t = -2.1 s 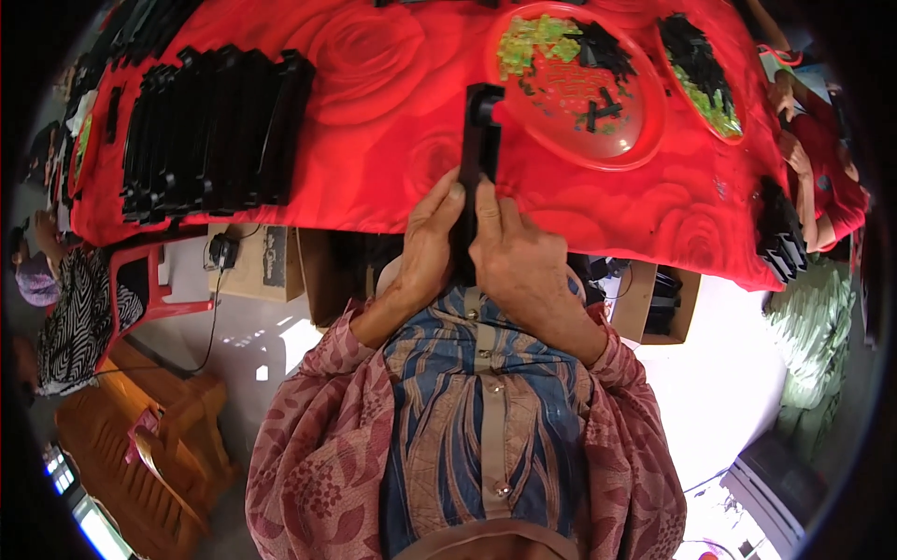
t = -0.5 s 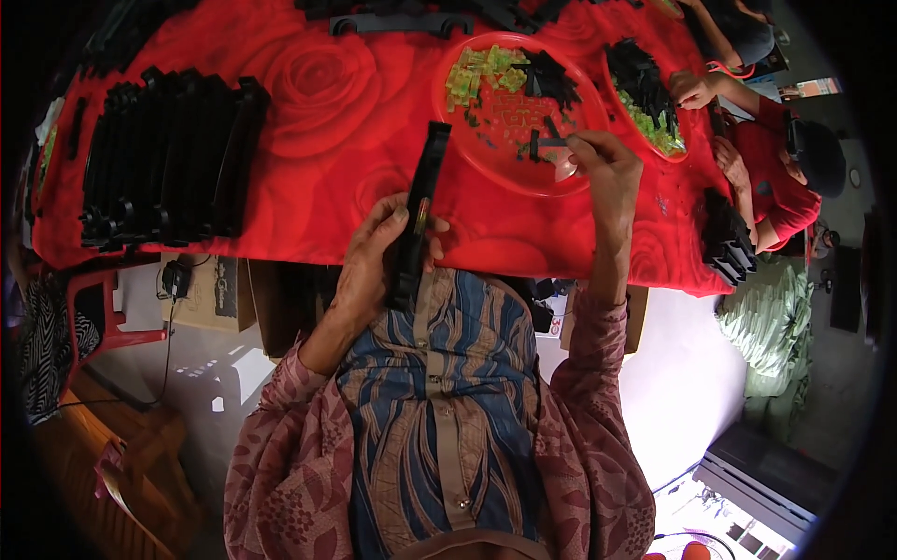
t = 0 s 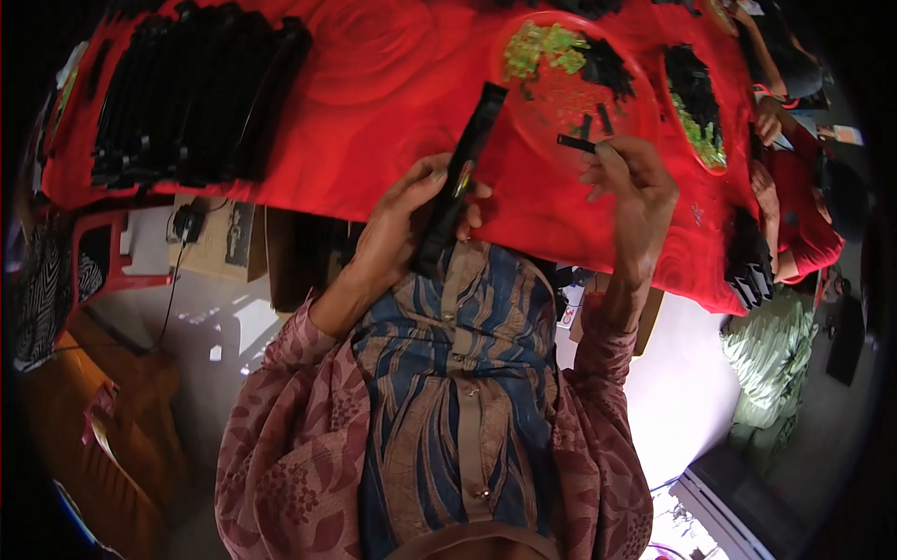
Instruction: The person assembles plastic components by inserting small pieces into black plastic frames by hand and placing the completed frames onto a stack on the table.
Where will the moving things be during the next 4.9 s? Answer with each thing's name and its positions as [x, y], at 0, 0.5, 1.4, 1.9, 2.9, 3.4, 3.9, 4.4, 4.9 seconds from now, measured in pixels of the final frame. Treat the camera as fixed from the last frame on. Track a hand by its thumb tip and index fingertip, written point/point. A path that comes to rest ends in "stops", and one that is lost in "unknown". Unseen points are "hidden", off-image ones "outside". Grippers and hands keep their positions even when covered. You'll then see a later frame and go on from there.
long black plastic frame: [460, 179] [476, 200] [476, 210] [476, 214] [473, 215] [476, 216] [477, 198] [478, 188] [468, 186]
small black plastic strip: [577, 144] [512, 201] [485, 207] [475, 213] [473, 215] [474, 216] hidden hidden hidden
left hand: [439, 168]/[466, 166] [450, 191]/[474, 177] [453, 209]/[481, 202] [455, 207]/[482, 204] [449, 210]/[477, 204] [452, 207]/[482, 207] [463, 228]/[467, 218] [449, 221]/[451, 202] [446, 214]/[447, 202]
right hand: [603, 151]/[601, 145] [536, 201]/[540, 181] [501, 206]/[503, 204] [497, 205]/[503, 204] [494, 204]/[500, 205] [498, 204]/[505, 207] [491, 209]/[503, 206] [489, 203]/[499, 200] [473, 203]/[486, 203]

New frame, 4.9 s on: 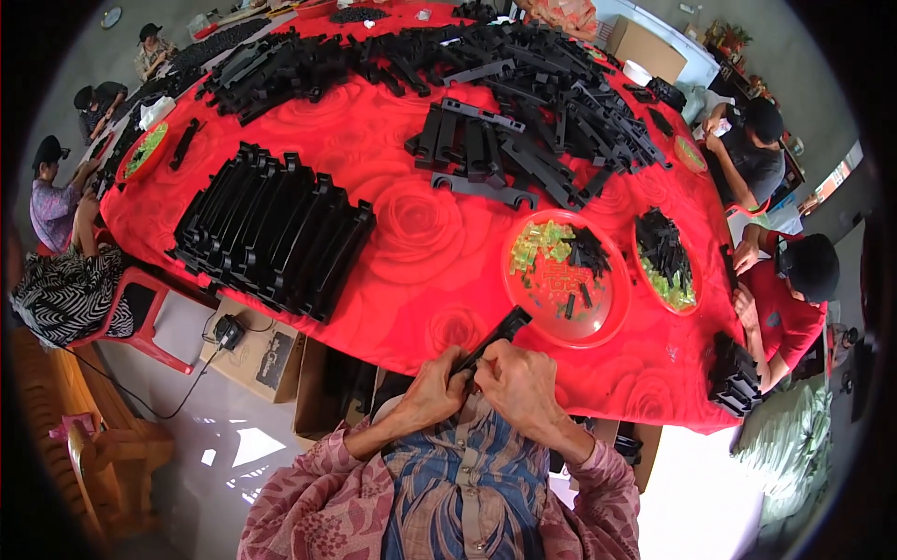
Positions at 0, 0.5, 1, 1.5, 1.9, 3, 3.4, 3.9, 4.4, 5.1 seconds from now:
left hand: [463, 370]/[465, 362] [470, 364]/[474, 352] [480, 360]/[482, 349] [476, 363]/[479, 351] [477, 355]/[477, 346] [475, 358]/[474, 350] [480, 366]/[475, 365] [482, 367]/[476, 366] [480, 367]/[476, 363] [471, 366]/[476, 357]
right hand: [484, 362]/[493, 362] [488, 356]/[496, 356] [502, 348]/[507, 348] [499, 356]/[505, 358] [502, 353]/[509, 356] [520, 349]/[523, 326] [510, 362]/[523, 354] [508, 363]/[522, 356] [507, 363]/[524, 356] [497, 365]/[520, 356]

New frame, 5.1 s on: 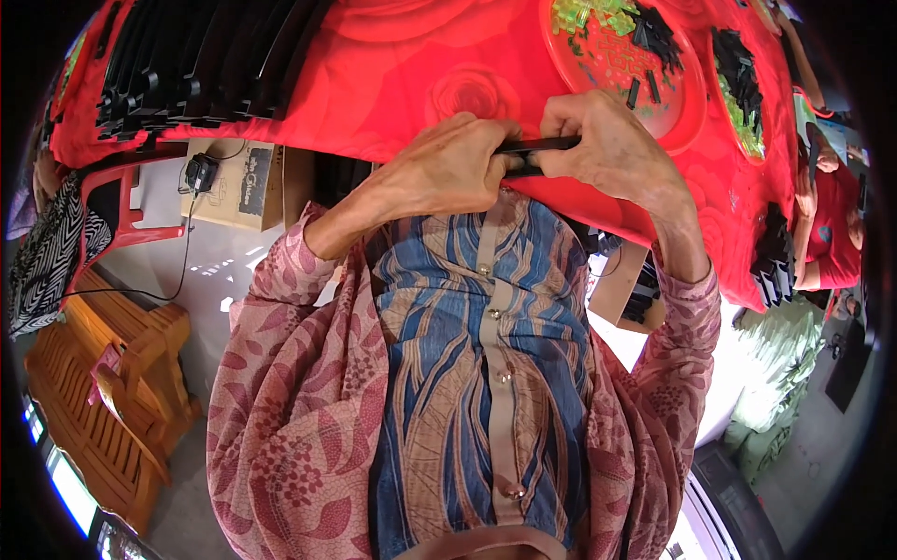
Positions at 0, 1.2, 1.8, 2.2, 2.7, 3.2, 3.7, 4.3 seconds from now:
long black plastic frame: [523, 151] [533, 139] [523, 147] [521, 153] [523, 129] [490, 137] [486, 136] [483, 138]
left hand: [497, 157]/[503, 144] [501, 148]/[501, 133] [492, 149]/[497, 133] [490, 153]/[496, 142] [454, 71]/[479, 79] [459, 83]/[470, 98] [447, 79]/[463, 97] [445, 79]/[461, 97]
right hand: [537, 159]/[570, 150] [570, 141]/[574, 128] [554, 156]/[560, 147] [551, 162]/[556, 154] [571, 147]/[572, 140] [523, 158]/[524, 137] [523, 155]/[525, 139] [512, 155]/[528, 147]

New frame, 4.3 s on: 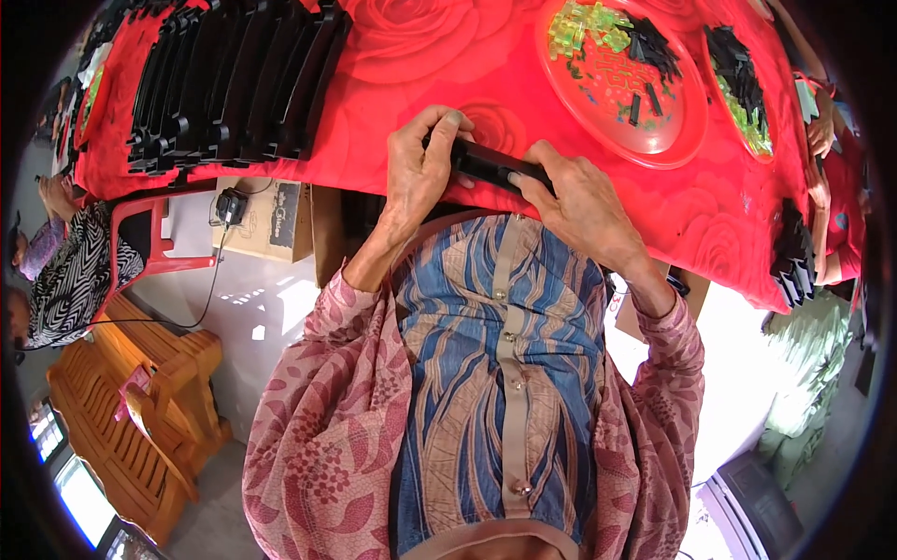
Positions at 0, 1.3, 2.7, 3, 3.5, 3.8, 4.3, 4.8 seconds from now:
long black plastic frame: [493, 167] [491, 158] [492, 166] [512, 149] [533, 132] [532, 116] [530, 124] [537, 127]
left hand: [453, 113]/[470, 129] [456, 107]/[470, 130] [458, 118]/[471, 137] [452, 100]/[467, 121] [464, 130]/[478, 129] [459, 120]/[479, 112] [482, 143]/[489, 127] [519, 173]/[507, 133]
right hand: [523, 181]/[537, 172] [511, 185]/[502, 161] [511, 182]/[521, 180] [554, 141]/[544, 132] [583, 132]/[585, 121] [577, 128]/[583, 116] [560, 120]/[558, 120] [562, 125]/[561, 124]

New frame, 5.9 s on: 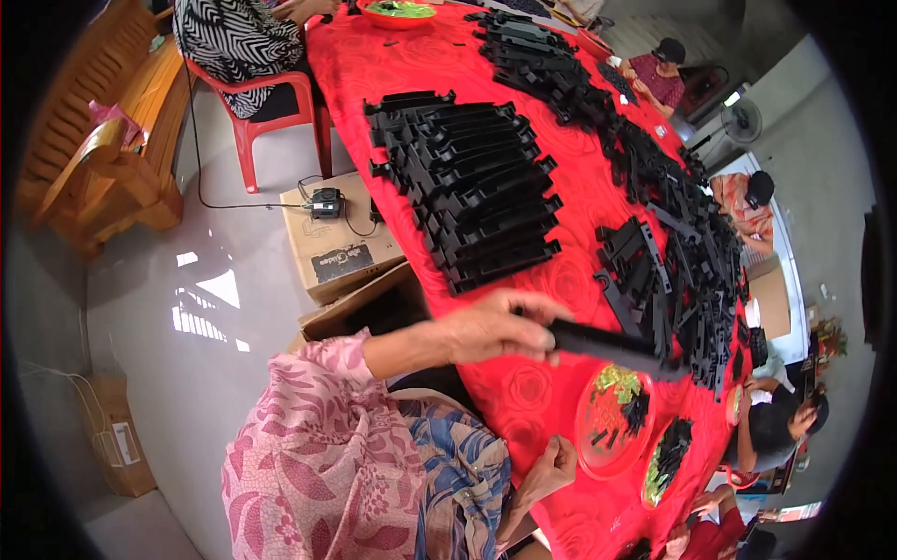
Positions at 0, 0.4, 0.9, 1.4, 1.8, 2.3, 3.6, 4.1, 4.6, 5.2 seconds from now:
long black plastic frame: [600, 344] [422, 67] [416, 98] hidden hidden hidden hidden hidden hidden hidden
long black plastic frame: hidden hidden hidden hidden hidden hidden [586, 409] [534, 428] [534, 367] [553, 379]
left hand: [546, 344]/[568, 322] [403, 73]/[395, 64] [400, 101]/[388, 89] [379, 85]/[375, 83] [439, 112]/[449, 107] [624, 319]/[646, 317] [536, 350]/[541, 367] [522, 416]/[520, 430] [518, 353]/[529, 369] [536, 373]/[546, 383]
right hand: [555, 439]/[555, 439] [545, 433]/[547, 433] [544, 435]/[548, 434] [540, 430]/[544, 431] [539, 430]/[545, 431] [533, 429]/[538, 431] [629, 450]/[646, 435] [596, 435]/[597, 424] [609, 373]/[618, 364] [614, 400]/[618, 397]

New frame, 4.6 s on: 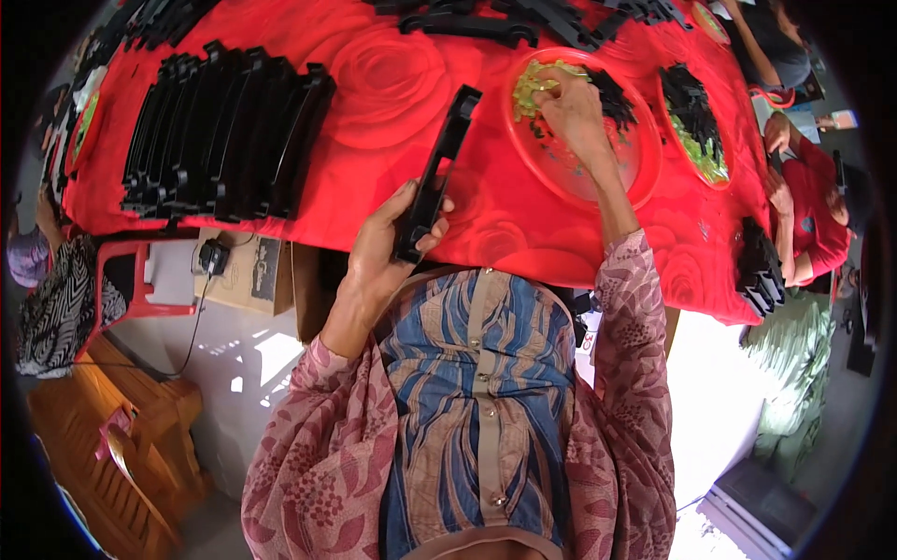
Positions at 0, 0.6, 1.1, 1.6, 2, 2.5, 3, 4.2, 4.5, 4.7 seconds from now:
long black plastic frame: [437, 175] [465, 168] [501, 183] [508, 176] [502, 181] [506, 184] [514, 185] [510, 186] [524, 202] [524, 209]
small translucent green piece: hidden [562, 113] [509, 195] [506, 202] [502, 207] hidden hidden hidden hidden hidden
left hand: [404, 183]/[436, 183] [437, 183]/[465, 178] [471, 198]/[492, 196] [500, 224]/[499, 204] [497, 218]/[494, 206] [493, 215]/[485, 219] [496, 218]/[492, 224] [488, 218]/[486, 217] [498, 232]/[490, 235] [500, 235]/[494, 241]
right hand: [539, 91]/[540, 74] [567, 117]/[569, 109] [525, 180]/[526, 177] [520, 189]/[527, 183] [516, 200]/[522, 189] [516, 207]/[516, 194] [541, 205]/[575, 166] [515, 219]/[552, 167] [553, 180]/[589, 136] [539, 194]/[557, 151]

